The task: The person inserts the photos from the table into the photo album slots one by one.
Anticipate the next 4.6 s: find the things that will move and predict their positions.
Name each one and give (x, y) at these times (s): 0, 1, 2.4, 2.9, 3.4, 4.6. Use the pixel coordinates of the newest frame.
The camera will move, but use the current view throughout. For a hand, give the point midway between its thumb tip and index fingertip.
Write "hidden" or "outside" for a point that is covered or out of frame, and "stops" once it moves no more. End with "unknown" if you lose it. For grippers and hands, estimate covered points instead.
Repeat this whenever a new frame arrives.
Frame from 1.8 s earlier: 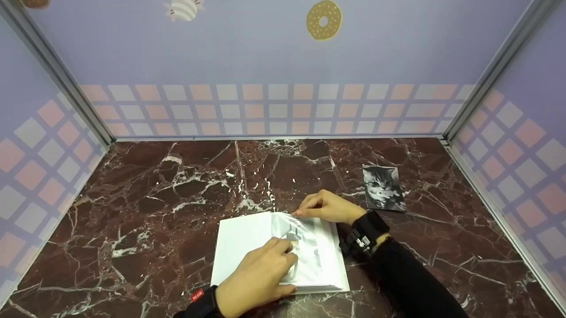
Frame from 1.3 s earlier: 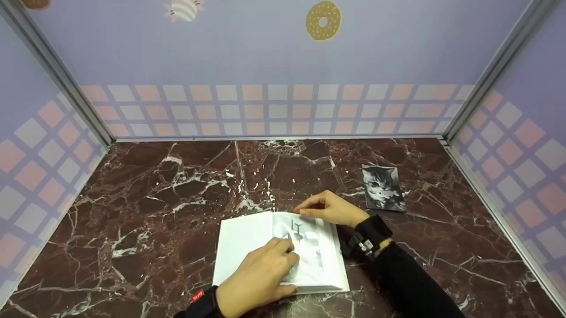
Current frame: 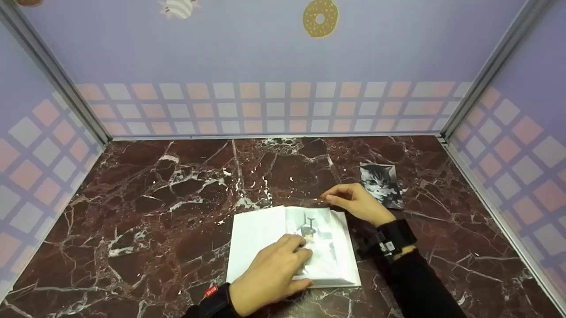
left hand: (307, 266) (308, 261) (250, 252) (235, 267) (238, 258) (299, 261)
right hand: (321, 195) (357, 173) (356, 173) (362, 173) (365, 173) (386, 181)

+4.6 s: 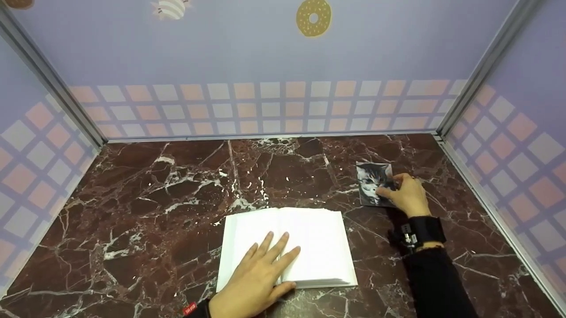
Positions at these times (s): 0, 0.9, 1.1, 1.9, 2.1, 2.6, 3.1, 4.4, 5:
white photo album: (285, 248) (292, 249) stops
black-and-white kitten photo: (376, 185) (377, 186) (377, 185) (379, 182) (380, 182) (383, 176) (380, 165) (321, 162) (283, 173)
left hand: (295, 261) (303, 262) (305, 262) (309, 264) (309, 263) (304, 253) (274, 238) (275, 242) (275, 243)
right hand: (382, 180) (387, 181) (388, 181) (393, 180) (395, 180) (395, 175) (391, 168) (334, 169) (298, 180)

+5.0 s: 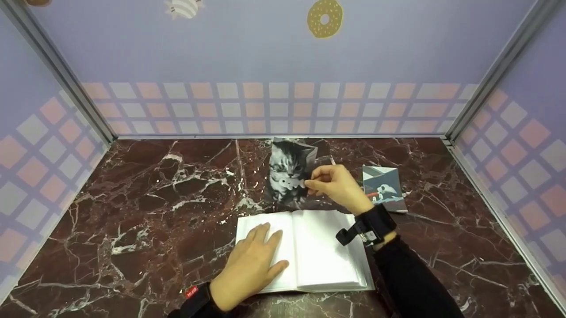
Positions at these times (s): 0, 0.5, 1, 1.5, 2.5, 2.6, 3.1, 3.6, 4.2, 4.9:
black-and-white kitten photo: (290, 173) (281, 176) (280, 177) (278, 180) (278, 181) (278, 181) (273, 182) (269, 182) (271, 187) (272, 191)
right hand: (305, 181) (292, 188) (291, 189) (290, 192) (291, 191) (291, 191) (284, 192) (277, 194) (285, 197) (286, 199)

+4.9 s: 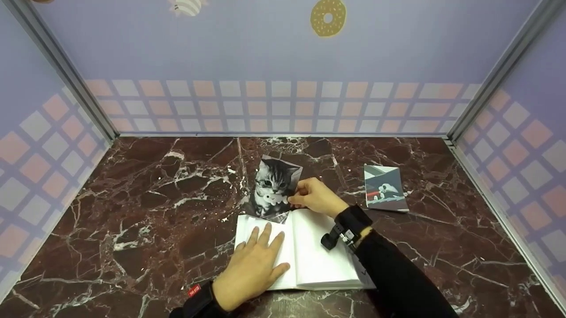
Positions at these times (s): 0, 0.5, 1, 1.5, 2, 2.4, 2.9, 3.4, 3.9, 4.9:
black-and-white kitten photo: (273, 189) (275, 189) (274, 190) (270, 197) (269, 204) (269, 207) (269, 213) (268, 218) (268, 218) (268, 223)
left hand: (282, 246) (283, 245) (283, 245) (283, 246) (283, 245) (282, 245) (282, 245) (281, 246) (281, 262) (281, 262)
right hand: (288, 198) (289, 196) (289, 197) (287, 201) (285, 200) (281, 186) (279, 188) (278, 192) stops

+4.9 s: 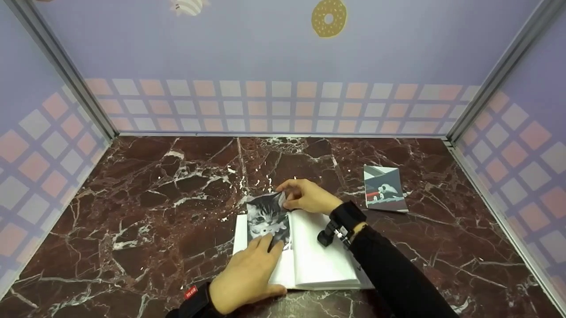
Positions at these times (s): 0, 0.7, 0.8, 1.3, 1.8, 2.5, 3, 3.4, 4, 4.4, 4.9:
black-and-white kitten photo: (268, 223) (268, 227) (268, 228) (267, 236) (266, 242) stops
left hand: (281, 262) (280, 266) (280, 265) (280, 265) (279, 266) (279, 267) (286, 263) (295, 264) (304, 257) (309, 256) (313, 256)
right hand: (277, 196) (279, 199) (279, 199) (279, 204) (277, 209) (278, 212) (281, 209) (302, 194) (347, 179) (372, 180) (386, 184)

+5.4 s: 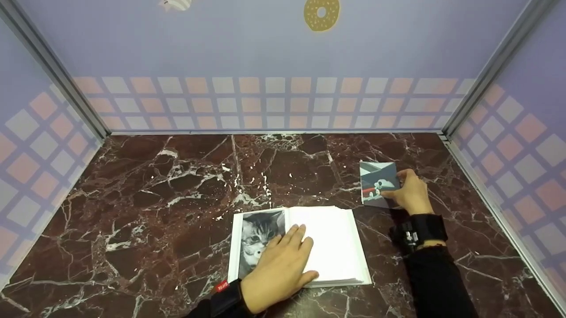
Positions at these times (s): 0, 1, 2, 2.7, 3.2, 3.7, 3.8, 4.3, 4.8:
blue cartoon dog photo: (379, 184) (385, 178) (354, 163) (329, 169) (320, 171) stops
right hand: (387, 180) (397, 176) (367, 167) (341, 176) (333, 178) stops

